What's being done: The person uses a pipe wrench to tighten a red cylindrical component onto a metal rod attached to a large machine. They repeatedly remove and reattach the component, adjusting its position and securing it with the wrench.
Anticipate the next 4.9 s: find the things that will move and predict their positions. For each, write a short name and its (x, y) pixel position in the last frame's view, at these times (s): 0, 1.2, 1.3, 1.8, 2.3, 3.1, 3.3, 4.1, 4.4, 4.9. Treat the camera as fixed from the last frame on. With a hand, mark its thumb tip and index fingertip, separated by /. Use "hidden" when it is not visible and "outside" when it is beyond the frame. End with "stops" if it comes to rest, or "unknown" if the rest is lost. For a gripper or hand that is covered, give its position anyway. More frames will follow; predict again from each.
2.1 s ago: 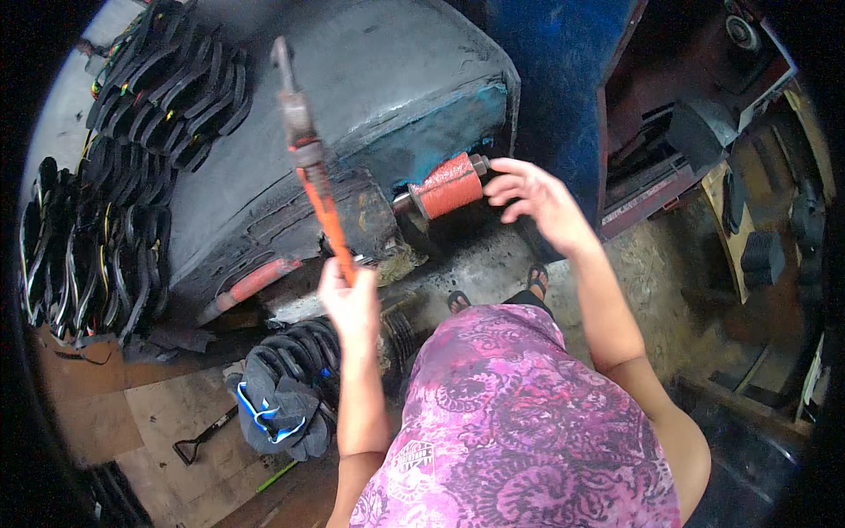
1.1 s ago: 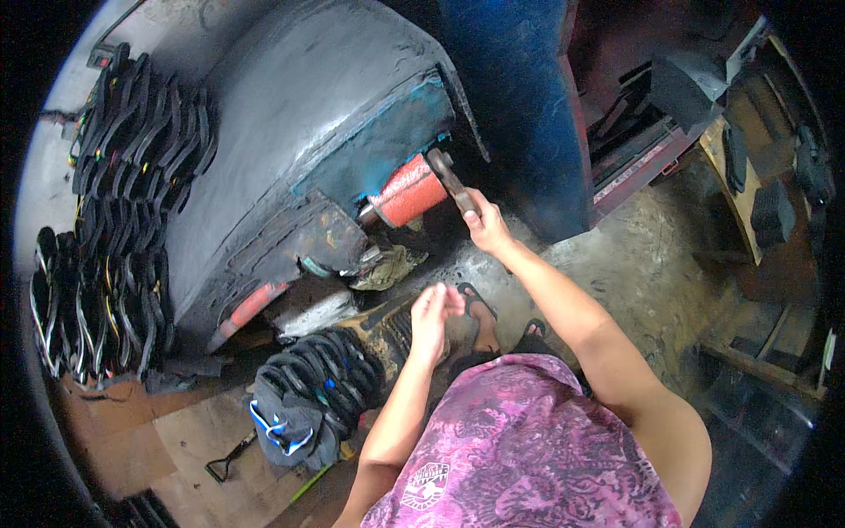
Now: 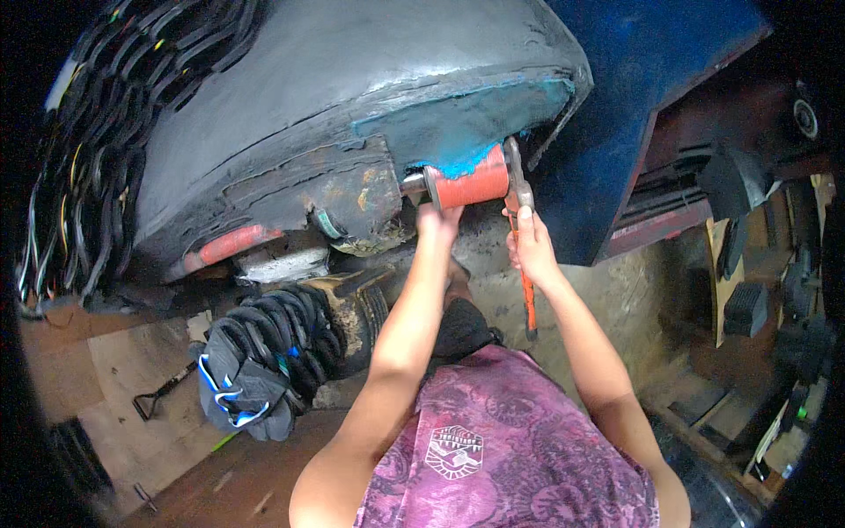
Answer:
orange pipe wrench: (520, 235) (516, 227) (516, 229) (515, 232) (515, 228) (515, 227) (513, 227) (508, 220) (516, 229) (570, 294)
left hand: (426, 188)/(442, 179) (407, 191)/(428, 151) (411, 194)/(426, 146) (406, 212)/(429, 164) (403, 207)/(422, 159) (413, 199)/(424, 152) (411, 196)/(428, 155) (404, 184)/(417, 142) (409, 195)/(438, 165) (351, 261)/(376, 240)
right hand: (524, 209)/(506, 213) (513, 204)/(501, 208) (513, 207)/(501, 214) (513, 219)/(505, 219) (514, 212)/(501, 215) (511, 217)/(502, 217) (511, 206)/(498, 216) (507, 217)/(496, 211) (526, 192)/(499, 215) (594, 261)/(566, 269)

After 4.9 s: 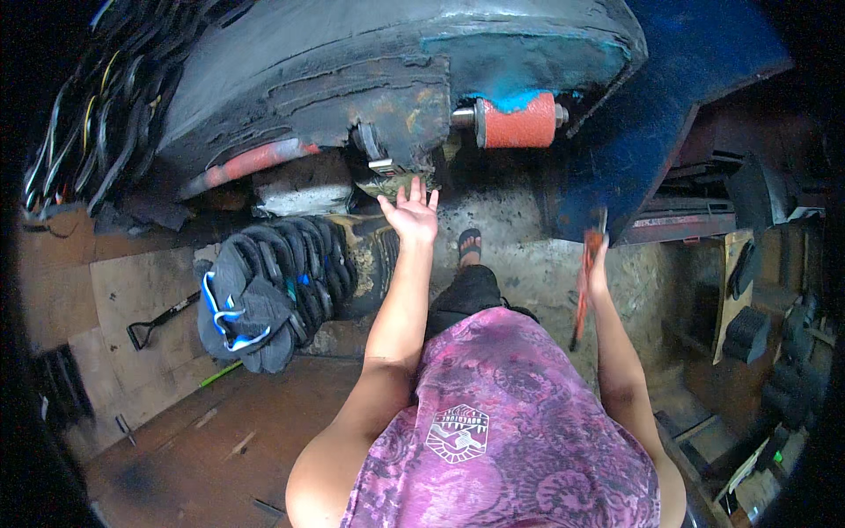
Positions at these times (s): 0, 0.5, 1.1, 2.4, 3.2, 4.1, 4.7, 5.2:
orange pipe wrench: (588, 271) (573, 285) (556, 301) (604, 264) (569, 190) (540, 168) (547, 170) (547, 168)
left hand: (378, 197)/(405, 183) (363, 184)/(387, 170) (369, 176)/(396, 171) (374, 186)/(395, 181) (459, 131)/(489, 110) (443, 132)/(476, 94) (457, 115)/(472, 82) (453, 117)/(470, 81)
right hand: (616, 241)/(587, 245) (572, 359)/(549, 375) (569, 283)/(547, 306) (626, 256)/(590, 256) (584, 171)/(554, 188) (534, 154)/(531, 153) (542, 170)/(533, 160) (539, 171)/(533, 153)

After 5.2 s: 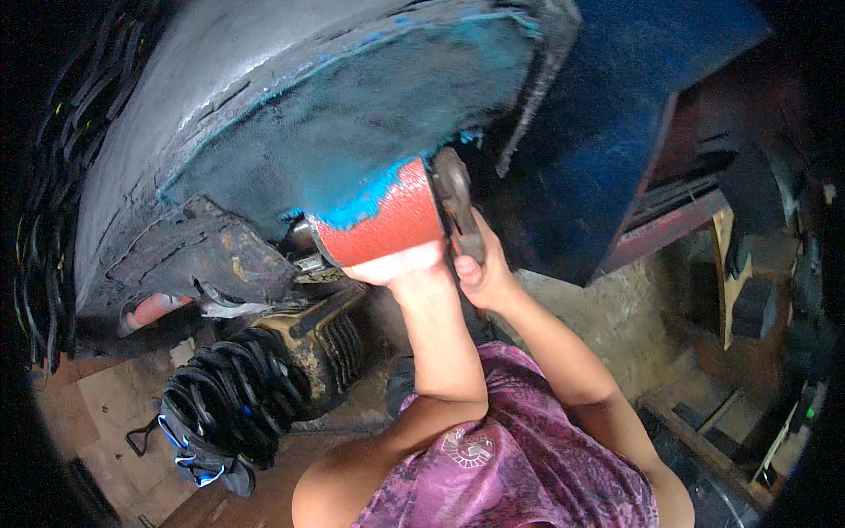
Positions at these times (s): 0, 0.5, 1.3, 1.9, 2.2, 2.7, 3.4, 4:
orange pipe wrench: (467, 244) (480, 261) (548, 313) (552, 310) (501, 271) (488, 272) (468, 253) (470, 260)
red sanding drum: (379, 220) (407, 186) (437, 152) (436, 166) (438, 180) (412, 227) (379, 234) (380, 211)
left hand: (315, 220)/(326, 161) (334, 242)/(355, 180) (372, 243)/(382, 203) (347, 263)/(365, 195) (331, 246)/(348, 173) (324, 242)/(341, 181) (322, 221)/(323, 174) (318, 236)/(324, 174)
right hand: (450, 262)/(449, 222) (480, 227)/(460, 247) (503, 184)/(466, 223) (518, 203)/(477, 230) (498, 230)/(476, 246) (491, 260)/(471, 235) (459, 273)/(452, 231) (451, 252)/(456, 222)

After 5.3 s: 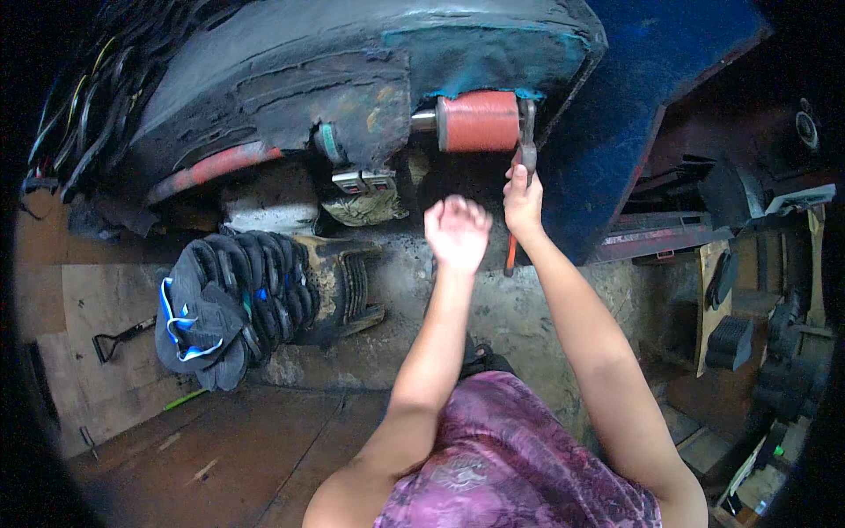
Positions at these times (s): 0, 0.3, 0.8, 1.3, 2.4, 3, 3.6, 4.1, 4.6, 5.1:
orange pipe wrench: (519, 182) (518, 186) (522, 189) (525, 191) (521, 192) (519, 187) (520, 191) (543, 214) (562, 375) (530, 329)
red sanding drum: (478, 123) (481, 127) (480, 142) (476, 133) (474, 126) (486, 113) (476, 122) stops
left hand: (435, 196)/(456, 190) (415, 162)/(450, 133) (418, 132)/(444, 98) (416, 143)/(441, 108) (418, 140)/(436, 96) (427, 119)/(444, 82) (421, 138)/(440, 95) (346, 215)/(373, 200) (340, 200)/(363, 191) (342, 194)/(366, 192)
right hand: (514, 164)/(508, 173) (527, 166)/(507, 179) (537, 179)/(507, 189) (537, 171)/(509, 188) (526, 172)/(506, 196) (522, 180)/(503, 186) (528, 168)/(507, 189) (569, 193)/(530, 209) (560, 365)/(554, 395) (540, 316)/(520, 348)

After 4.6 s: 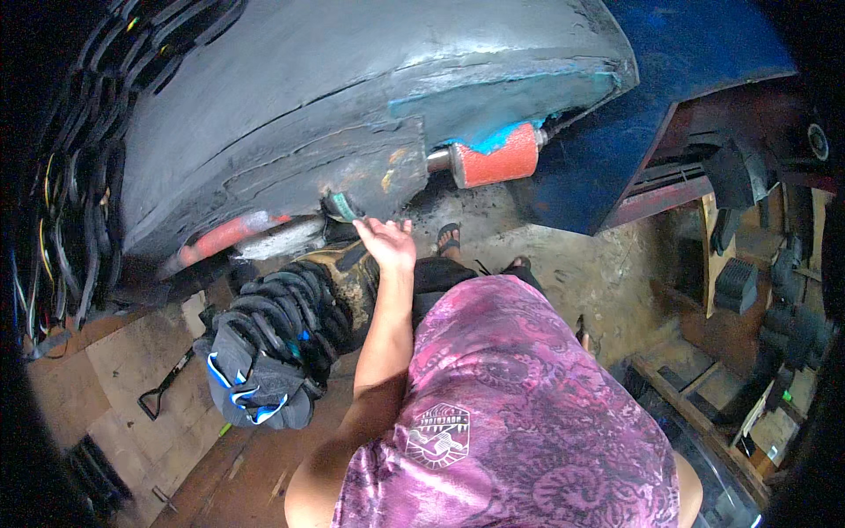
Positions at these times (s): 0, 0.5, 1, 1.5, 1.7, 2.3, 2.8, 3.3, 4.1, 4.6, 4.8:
orange pipe wrench: (582, 335) (549, 299) (545, 308) (548, 308) (548, 288) (582, 291) (572, 266) (553, 218) (526, 198) (532, 192) (513, 222)
red sanding drum: (496, 157) (496, 157) (496, 157) (496, 157) (496, 157) (496, 157) (496, 157) (495, 159) (465, 145) (495, 156) (495, 156)
left hand: (352, 221)/(370, 203) (352, 215)/(375, 206) (351, 218)/(372, 209) (358, 218)/(375, 206) (381, 216)/(392, 201) (409, 189)/(415, 180) (401, 175)/(411, 167) (419, 175)/(423, 164) (425, 121)/(441, 102) (433, 300)/(435, 282) (517, 301)/(493, 272)
right hand: (580, 328)/(577, 353) (557, 287)/(541, 316) (551, 299)/(543, 327) (555, 304)/(546, 328) (554, 290)/(548, 309) (573, 287)/(581, 301) (572, 256)/(560, 268) (561, 208)/(537, 217) (545, 183)/(519, 200) (568, 192)/(521, 196) (569, 228)/(502, 240)

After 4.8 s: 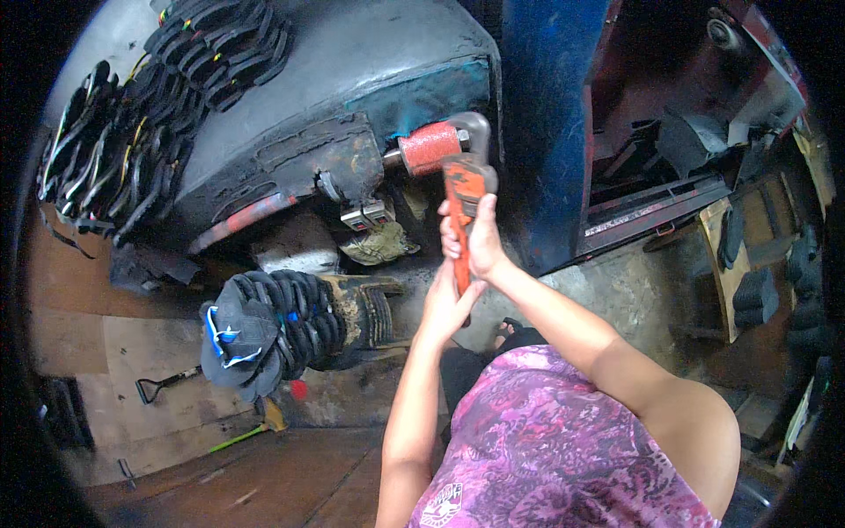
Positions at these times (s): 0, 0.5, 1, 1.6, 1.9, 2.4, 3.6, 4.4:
orange pipe wrench: (463, 211) (324, 107) (307, 91) stops
metal hex nut: (462, 136) (467, 139) (467, 142) (456, 151) (454, 151) (458, 147) (467, 142) (472, 142)
left hand: (473, 280)/(453, 259) (317, 176)/(296, 128) (281, 120)/(276, 105) (412, 200)/(424, 210) (393, 195)/(419, 202) (380, 171)/(404, 173) (395, 159)/(414, 157) (397, 159)/(412, 157)
right hand: (493, 190)/(444, 211) (466, 130)/(467, 146) (472, 125)/(468, 144) (459, 143)/(453, 155) (458, 146)/(451, 155) (461, 137)/(455, 143) (467, 127)/(464, 138) (465, 134)/(463, 151)

